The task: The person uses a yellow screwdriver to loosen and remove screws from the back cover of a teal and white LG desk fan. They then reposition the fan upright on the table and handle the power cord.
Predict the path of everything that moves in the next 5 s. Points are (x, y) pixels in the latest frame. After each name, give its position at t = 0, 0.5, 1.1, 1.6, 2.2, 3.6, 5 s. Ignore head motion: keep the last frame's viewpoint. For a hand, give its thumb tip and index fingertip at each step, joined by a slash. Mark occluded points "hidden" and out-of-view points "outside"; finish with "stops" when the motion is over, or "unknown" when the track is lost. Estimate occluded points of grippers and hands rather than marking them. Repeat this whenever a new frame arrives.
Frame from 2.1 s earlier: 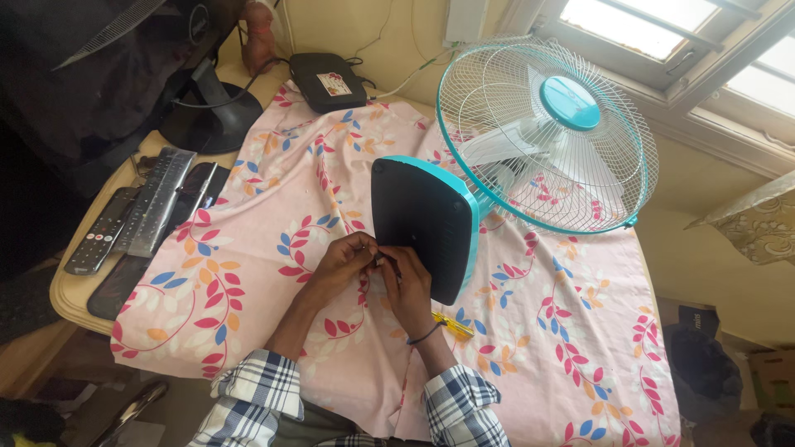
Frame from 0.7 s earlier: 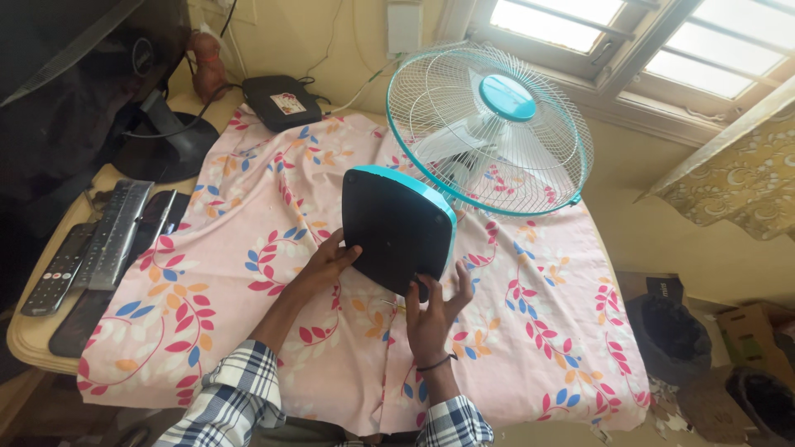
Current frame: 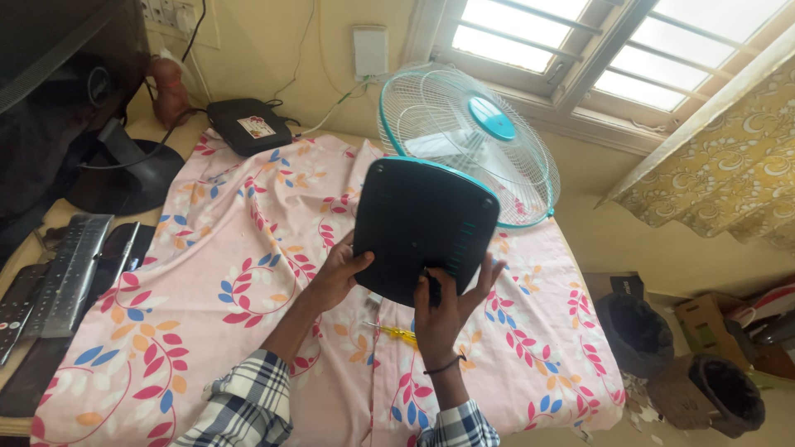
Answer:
teal and white desk fan: (450, 186) (446, 186) (459, 192) (470, 193) (475, 194) (475, 193) (476, 201)
small screw: (425, 272) (361, 284) (366, 286) (374, 284) (378, 282) (378, 276) hidden
left hand: (370, 256)/(374, 230) (373, 254)/(383, 244) (378, 258)/(390, 248) (374, 260)/(392, 244) (372, 273)/(391, 243) (376, 271)/(392, 239) (369, 260)/(371, 222)
right hand: (425, 279)/(431, 272) (363, 294)/(366, 284) (367, 291)/(375, 287) (377, 290)/(381, 285) (378, 288)/(390, 284) (384, 283)/(422, 271) (551, 234)/(522, 216)

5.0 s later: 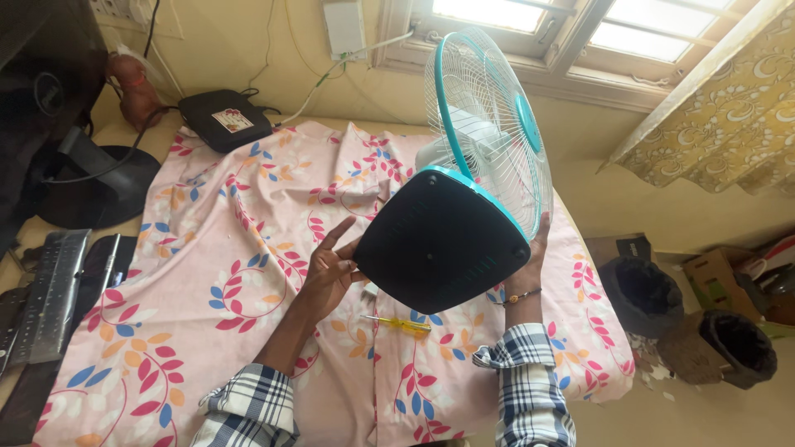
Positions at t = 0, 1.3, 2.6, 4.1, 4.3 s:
teal and white desk fan: (466, 184) (406, 162) (448, 174) (469, 174) (468, 172)
left hand: (355, 261)/(354, 218) (294, 246)/(296, 222) (346, 262)/(343, 228) (372, 257)/(361, 253) (372, 260)/(361, 254)
right hand: (550, 211)/(518, 193) (501, 180)/(491, 177) (534, 201)/(502, 208) (439, 279)/(487, 262) (439, 278)/(484, 260)

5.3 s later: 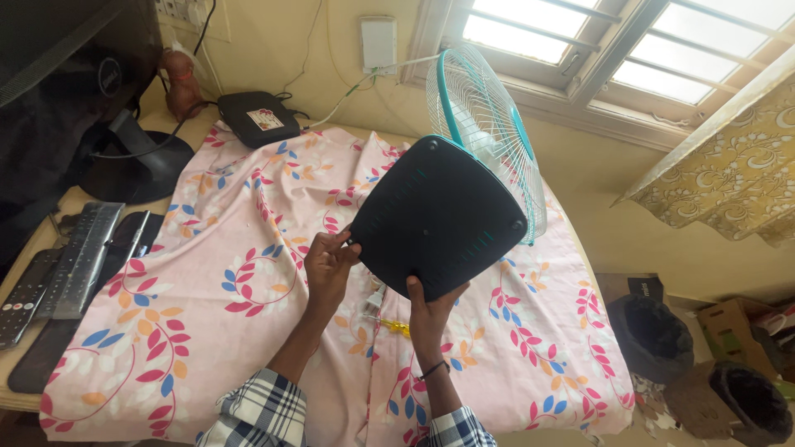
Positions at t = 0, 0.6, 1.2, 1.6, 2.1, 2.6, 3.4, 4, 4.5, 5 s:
yellow screwdriver: (393, 325) (391, 325) (399, 296) (363, 277) (362, 277) (358, 274) (363, 279) (355, 273) stops
right hand: (412, 274)/(458, 262) (397, 332)/(399, 326) (394, 307)/(403, 298) (360, 294)/(365, 275) (359, 290)/(364, 272) (353, 291)/(356, 271) (357, 284)/(365, 268) (337, 278)/(354, 274) (341, 288)/(351, 276) (322, 288)/(358, 268)

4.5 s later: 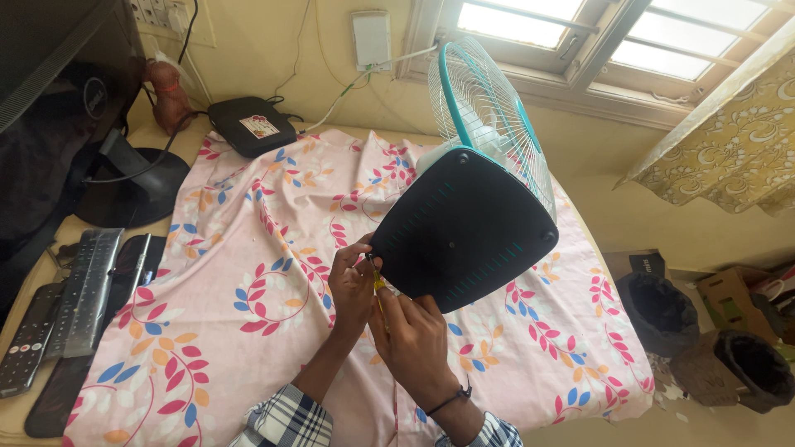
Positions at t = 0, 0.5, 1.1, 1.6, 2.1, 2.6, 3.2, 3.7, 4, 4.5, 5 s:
yellow screwdriver: (378, 288) (380, 292) (372, 299) (366, 298) (368, 302) (386, 289) (378, 283) (366, 292) (376, 295) (374, 300) (380, 302)
left hand: (377, 260)/(368, 246) (378, 265)/(368, 247) (377, 267)/(371, 248) (379, 270)/(372, 252) (352, 292)/(372, 253) (385, 264)/(373, 252) stops
right hand: (371, 305)/(380, 293) (354, 310)/(388, 284) (349, 314)/(374, 280) (358, 300)/(371, 279) (357, 313)/(366, 293) (381, 300)/(395, 276) (359, 306)/(381, 291) (349, 313)/(373, 308) (366, 302)/(384, 300) (354, 318)/(378, 304) (359, 314)/(371, 297)

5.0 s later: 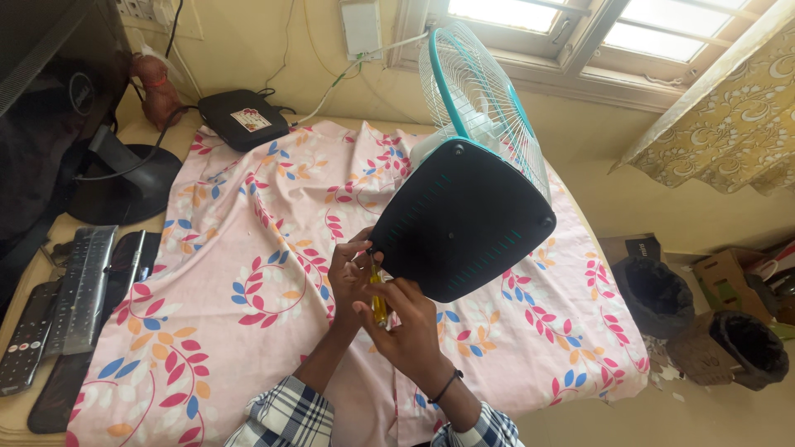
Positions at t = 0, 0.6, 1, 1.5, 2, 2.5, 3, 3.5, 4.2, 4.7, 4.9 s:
yellow screwdriver: (376, 293) (380, 289) (382, 284) (381, 284) (384, 296) (386, 293) (390, 300) (385, 292) (385, 282) stops
right hand: (355, 306)/(367, 288) (353, 296)/(387, 285) (355, 305)/(374, 281) (372, 298)/(378, 279) (366, 303)/(385, 281) (374, 291)/(392, 288) (373, 303)/(387, 289) (372, 288)/(390, 289) (384, 294)/(392, 295) (386, 300)/(394, 293) (385, 297)/(393, 283)

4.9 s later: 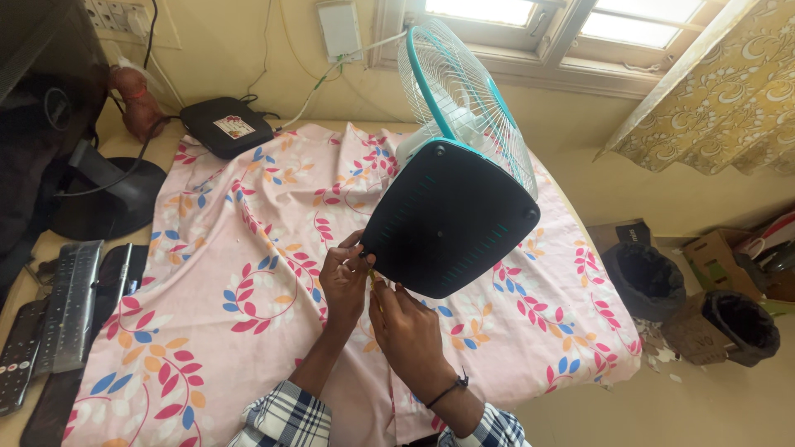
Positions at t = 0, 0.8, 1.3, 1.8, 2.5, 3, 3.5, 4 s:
right hand: (371, 296)/(378, 282) (372, 298)/(380, 294) (373, 296)/(377, 291) (372, 300)/(385, 284) (386, 301)/(389, 287) (385, 302)/(385, 280) (378, 312)/(378, 281) (374, 305)/(381, 275)

